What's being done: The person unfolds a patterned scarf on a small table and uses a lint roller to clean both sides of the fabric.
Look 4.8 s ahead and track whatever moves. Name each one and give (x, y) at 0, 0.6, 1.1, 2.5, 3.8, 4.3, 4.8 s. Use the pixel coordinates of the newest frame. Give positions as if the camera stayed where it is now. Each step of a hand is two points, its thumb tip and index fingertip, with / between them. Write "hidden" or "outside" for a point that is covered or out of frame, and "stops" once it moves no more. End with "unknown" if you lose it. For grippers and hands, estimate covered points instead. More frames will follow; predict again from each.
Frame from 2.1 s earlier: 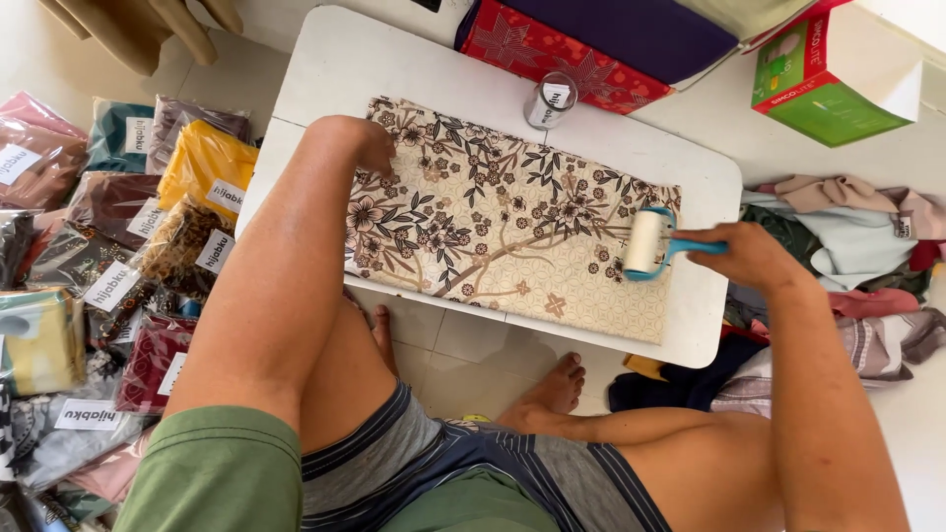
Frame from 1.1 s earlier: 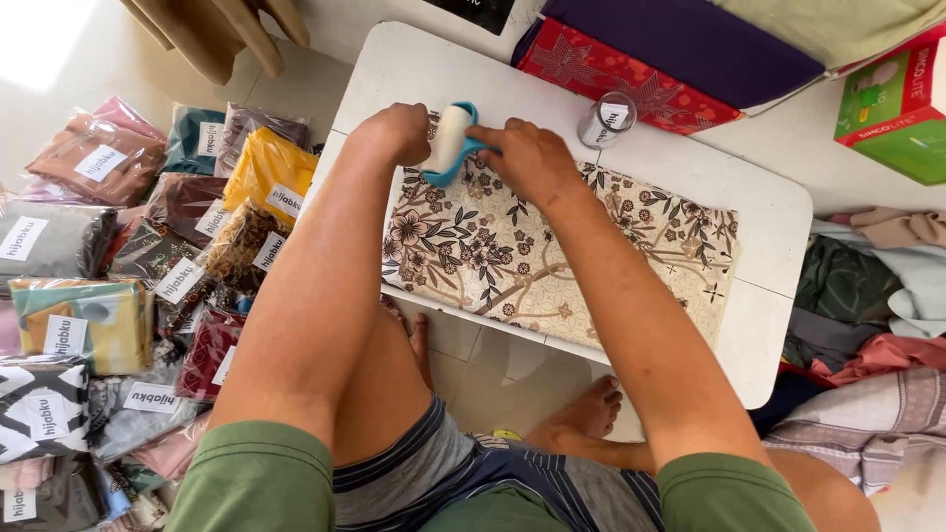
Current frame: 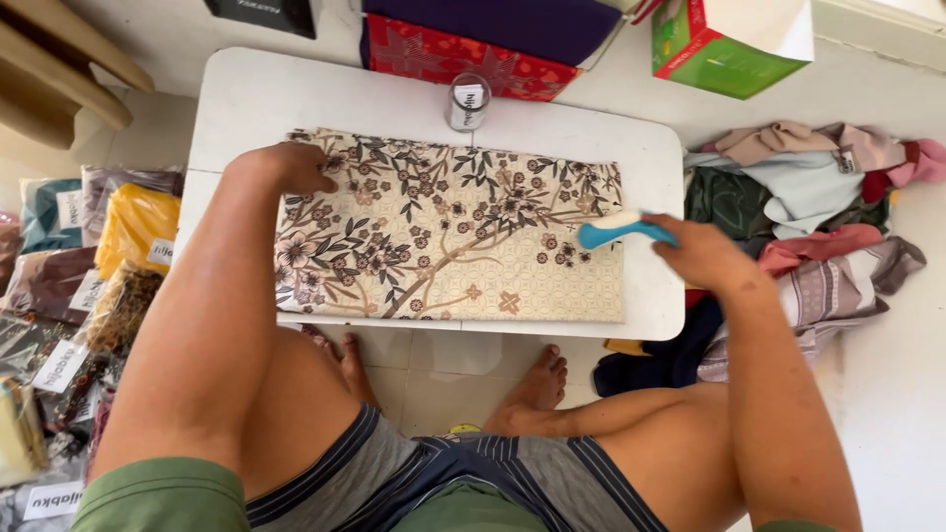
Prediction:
lint roller with blue handle: (621, 231) (600, 218) (599, 211) (520, 184) (607, 208) (540, 233) (387, 208)
left hand: (331, 190)/(319, 171) (331, 189)/(320, 170) (334, 191)/(323, 169) (323, 194)/(311, 170) (306, 195)/(313, 183) (315, 186)/(314, 175) (315, 185)/(315, 170)
right hand: (660, 252)/(647, 225) (628, 221)/(628, 208) (627, 223)/(628, 206) (558, 190)/(532, 175) (652, 224)/(628, 196) (580, 242)/(555, 225) (421, 216)/(396, 196)

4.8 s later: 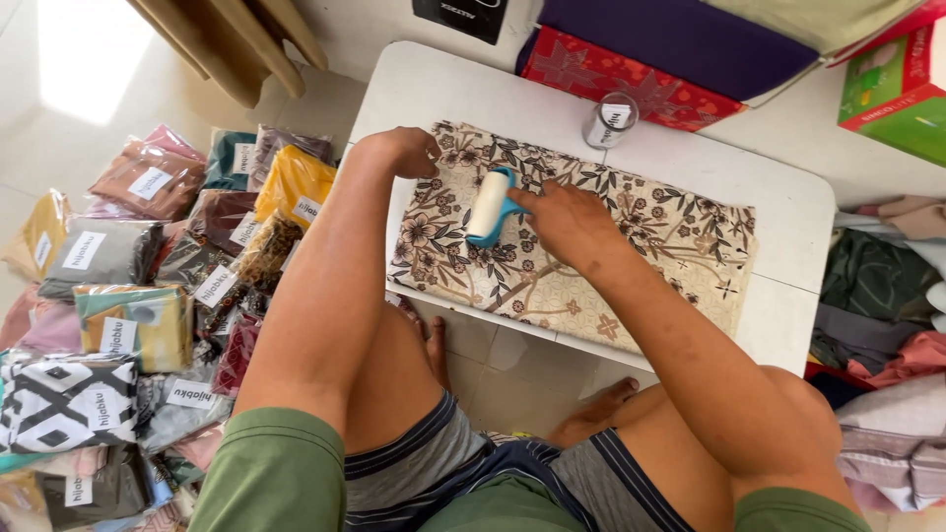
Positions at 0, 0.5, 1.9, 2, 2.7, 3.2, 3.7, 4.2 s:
lint roller with blue handle: (498, 205) (461, 196) (614, 286) (580, 282) (456, 269) (705, 327) (700, 318) (731, 224)
left hand: (433, 172)/(434, 158) (428, 180)/(430, 163) (430, 179)/(430, 168) (429, 184)/(430, 169) (435, 196)/(426, 189) (428, 202)/(416, 187) (434, 192)/(421, 189) (439, 188)/(427, 182)
right hand: (529, 219)/(508, 195) (502, 222)/(481, 189) (657, 307)/(630, 284) (621, 300)/(592, 276) (498, 294)/(472, 264) (752, 352)/(727, 322) (741, 327)/(743, 316) (752, 257)/(759, 239)

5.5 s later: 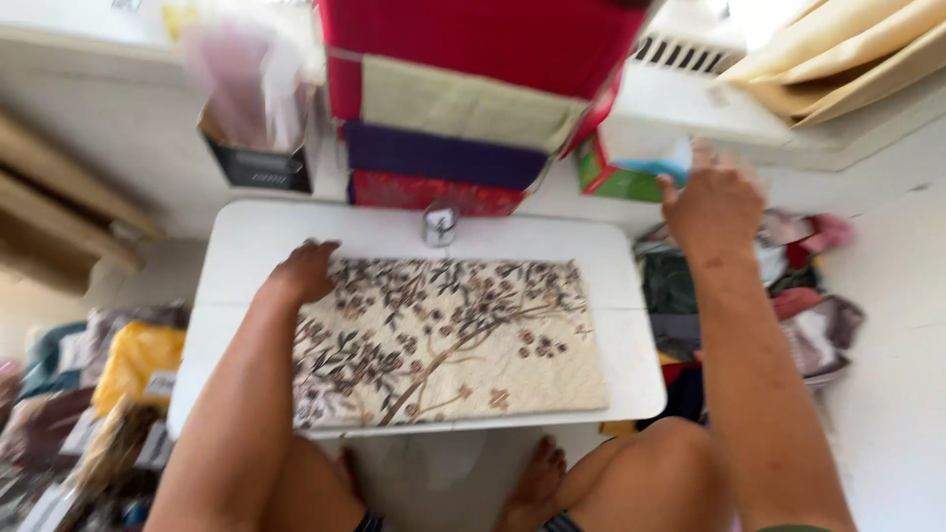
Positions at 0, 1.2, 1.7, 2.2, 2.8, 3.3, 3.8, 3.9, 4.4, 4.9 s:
cream floral patterned scarf: (448, 337) (449, 348) (466, 259) (444, 327) (441, 338) stops
lint roller with blue handle: (658, 166) (647, 161) (647, 161) (647, 161) (647, 161) (647, 161) (647, 161) (647, 161) (635, 146) (548, 290)
left hand: (333, 282)/(335, 247) (310, 337)/(318, 319) (305, 239)/(298, 221) (295, 395)/(312, 371) (312, 348)/(331, 286) (309, 343)/(322, 274) (341, 310)/(345, 276) (344, 318)/(349, 284) (334, 316)/(329, 288) (319, 333)/(321, 299)
right hand: (663, 185)/(693, 146) (600, 338)/(596, 329) (638, 260)/(625, 238) (603, 377)/(591, 366) (554, 351)/(540, 288) (555, 349)/(554, 277) (610, 197)/(641, 199) (637, 169)/(688, 145) (660, 193)/(665, 158) (584, 293)/(560, 277)

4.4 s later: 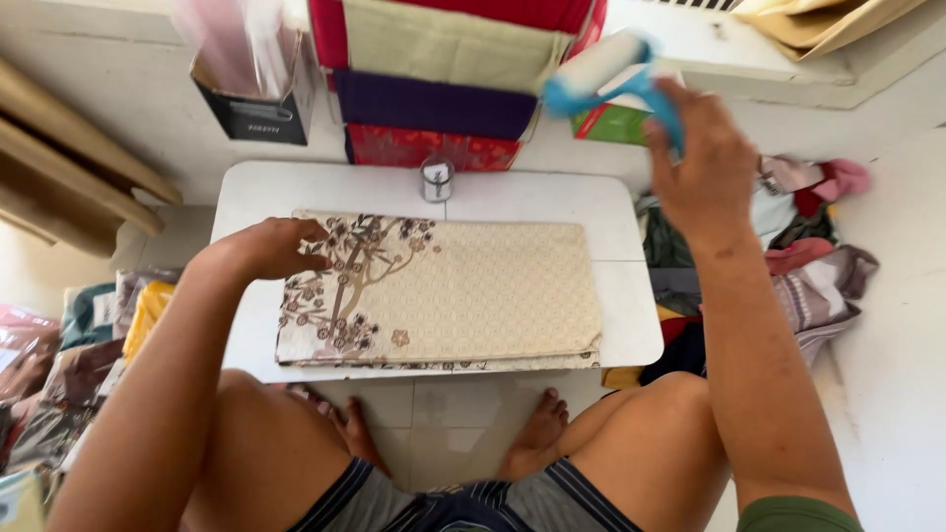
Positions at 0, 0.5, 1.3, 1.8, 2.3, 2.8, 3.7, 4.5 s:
lint roller with blue handle: (618, 83) (544, 246) (579, 243) (453, 242) (313, 231) (323, 234) (594, 239) (556, 267)
left hand: (327, 270)/(323, 244) (320, 290)/(322, 258) (304, 277)/(304, 245) (310, 252)/(304, 234) (281, 235)/(280, 223) (285, 243)/(284, 226) (302, 285)/(311, 267) (315, 274)/(319, 265)
right hand: (645, 133)/(649, 94) (580, 249)/(556, 232) (615, 246)/(593, 230) (483, 241)/(463, 230) (342, 233)/(324, 220) (345, 231)/(325, 219) (631, 247)/(618, 229) (586, 265)/(588, 264)

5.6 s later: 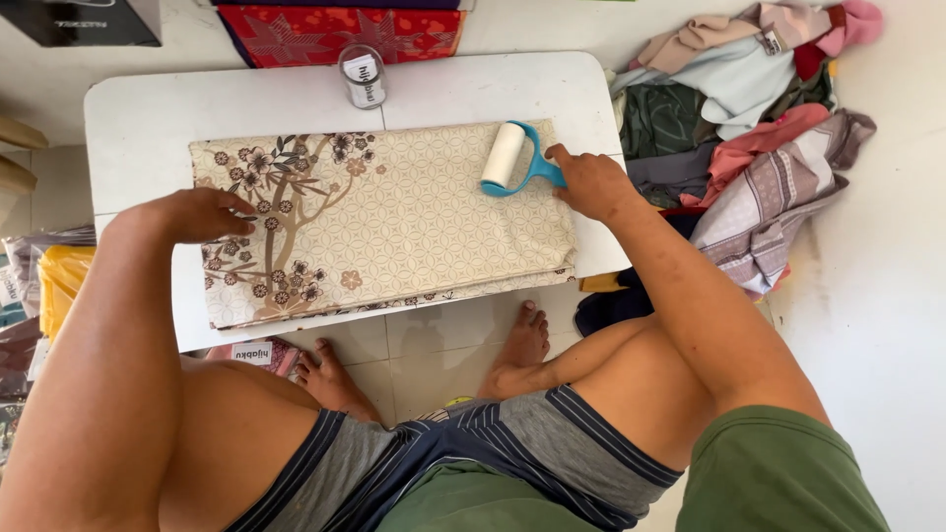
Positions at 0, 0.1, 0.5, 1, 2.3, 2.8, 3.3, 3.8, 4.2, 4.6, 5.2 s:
lint roller with blue handle: (519, 161) (524, 156) (524, 156) (524, 156) (524, 156) (524, 156) (513, 167) (557, 239) (541, 217) stops
left hand: (247, 231)/(247, 217) (254, 231)/(255, 217) (427, 247)/(436, 236) (546, 254)/(540, 247) (541, 252)/(547, 241) (537, 260)/(551, 258) (290, 231)/(301, 220) (255, 234)/(250, 216) (253, 241)/(252, 236) (240, 293)/(245, 282) (230, 257)/(236, 246)
right hand: (561, 194)/(552, 152) (559, 210)/(561, 160) (568, 262)/(573, 234) (575, 263)/(577, 250) (577, 260)/(576, 250) (580, 247)/(589, 242) (554, 182)/(540, 151) (583, 219)/(585, 217) (572, 218)/(581, 217) (568, 223)/(575, 228) (580, 219)/(542, 208)

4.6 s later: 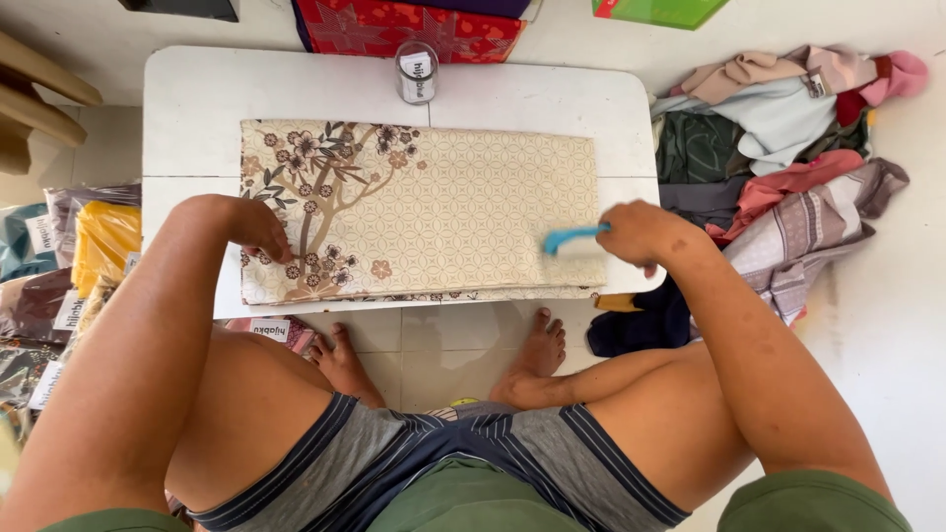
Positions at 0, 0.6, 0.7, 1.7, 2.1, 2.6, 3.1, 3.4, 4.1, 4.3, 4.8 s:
lint roller with blue handle: (573, 238) (574, 232) (551, 235) (509, 225) (541, 227) (478, 254) (324, 270) (281, 271) (409, 222) (389, 218) (302, 208)
left hand: (281, 264)/(285, 255) (275, 228)/(281, 218) (280, 228)/(283, 214) (345, 273)/(351, 246) (328, 291)/(343, 248) (293, 255)/(287, 224) (267, 203)/(269, 199) (268, 193)/(274, 193) (259, 182)/(262, 179) (255, 177)/(257, 173) (250, 174)/(244, 171)
right hand: (610, 241)/(614, 246) (622, 239)/(585, 222) (596, 241)/(560, 225) (553, 233)/(521, 218) (586, 232)/(557, 221) (517, 259)/(487, 249) (349, 273)/(325, 261) (307, 278)/(288, 264) (435, 228)/(415, 216) (409, 222)/(390, 209) (318, 213)/(296, 201)

